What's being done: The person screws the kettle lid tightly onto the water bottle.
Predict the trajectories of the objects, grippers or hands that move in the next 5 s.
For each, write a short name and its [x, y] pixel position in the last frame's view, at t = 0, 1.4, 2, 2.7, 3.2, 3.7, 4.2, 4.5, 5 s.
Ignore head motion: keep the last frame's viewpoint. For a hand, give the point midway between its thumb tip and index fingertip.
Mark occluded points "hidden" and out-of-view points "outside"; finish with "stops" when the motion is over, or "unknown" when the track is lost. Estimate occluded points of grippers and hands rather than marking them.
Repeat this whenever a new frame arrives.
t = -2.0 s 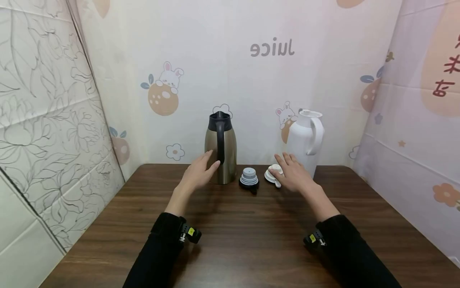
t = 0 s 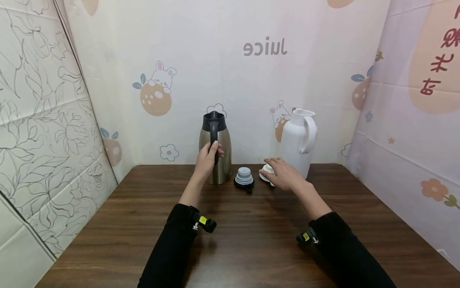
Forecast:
steel thermos kettle with black handle: [215, 150] [214, 151] [212, 155] [212, 156] [211, 155] [210, 157] [210, 161] [210, 165] [210, 170]
left hand: [225, 143] [212, 145] [200, 147] [202, 138] [203, 136] [200, 139] [195, 143] [193, 145] [190, 150]
right hand: [270, 165] [268, 173] [269, 176] stops

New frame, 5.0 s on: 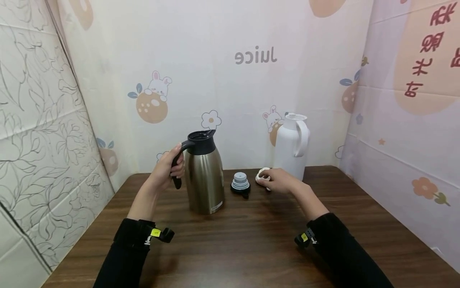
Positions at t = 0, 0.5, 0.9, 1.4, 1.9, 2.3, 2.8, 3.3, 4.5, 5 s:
steel thermos kettle with black handle: [204, 174] [205, 180] [208, 190] [209, 193] stops
black and gray kettle lid: [240, 183] [240, 183] [240, 183] [240, 183] [240, 183] [240, 183] [239, 185] [240, 185] [247, 196] [247, 196]
left hand: [184, 155] [180, 158] [178, 167] stops
right hand: [264, 181] [264, 181] [265, 183] [264, 182] [257, 176] [251, 175] [246, 177] [245, 180] [253, 191] [252, 190]

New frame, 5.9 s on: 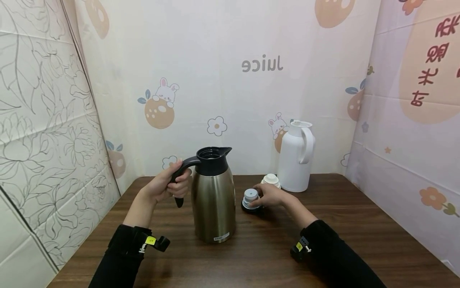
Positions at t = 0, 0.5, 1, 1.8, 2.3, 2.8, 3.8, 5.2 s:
black and gray kettle lid: [252, 201] [252, 201] [253, 197] [255, 187] [256, 182] [257, 179] [261, 172] [268, 169]
right hand: [258, 198] [257, 202] [258, 197] [259, 187] [258, 182] [260, 179] [266, 165] [275, 155]

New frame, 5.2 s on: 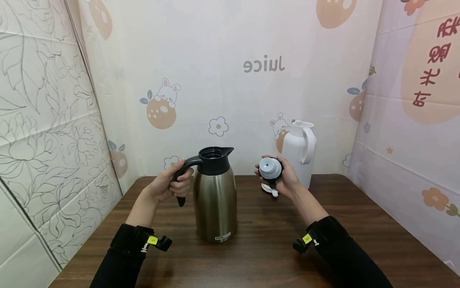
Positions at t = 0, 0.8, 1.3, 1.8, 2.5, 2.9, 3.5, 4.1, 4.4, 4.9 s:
steel thermos kettle with black handle: [216, 196] [219, 196] [224, 197] [228, 198] stops
black and gray kettle lid: [270, 169] [275, 151] [281, 142] [276, 138] [247, 140] [237, 144] [229, 152] [229, 154] stops
left hand: [187, 171] [191, 170] [196, 171] [200, 173] stops
right hand: [276, 155] [284, 137] [291, 126] [287, 120] [252, 122] [233, 131] [223, 145] [222, 151] [221, 153] [220, 155]

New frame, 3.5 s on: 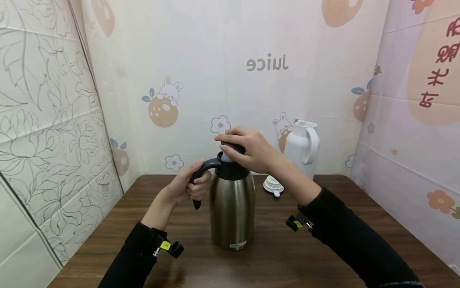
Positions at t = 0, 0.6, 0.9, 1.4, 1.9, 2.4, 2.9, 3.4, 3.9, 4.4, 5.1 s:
right hand: [225, 144] [225, 150] [223, 152] [223, 155] [222, 156] [221, 154] [224, 154] [226, 155] [220, 149] [224, 149] [223, 157]

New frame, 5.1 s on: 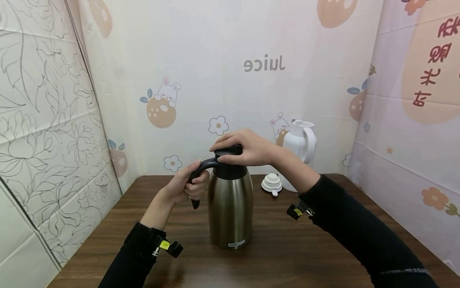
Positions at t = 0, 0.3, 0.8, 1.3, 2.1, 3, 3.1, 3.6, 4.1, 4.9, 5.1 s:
right hand: [221, 156] [220, 155] [221, 155] [227, 156] [221, 141] [222, 151] [222, 150] [223, 147] [226, 152] [216, 149] [218, 153]

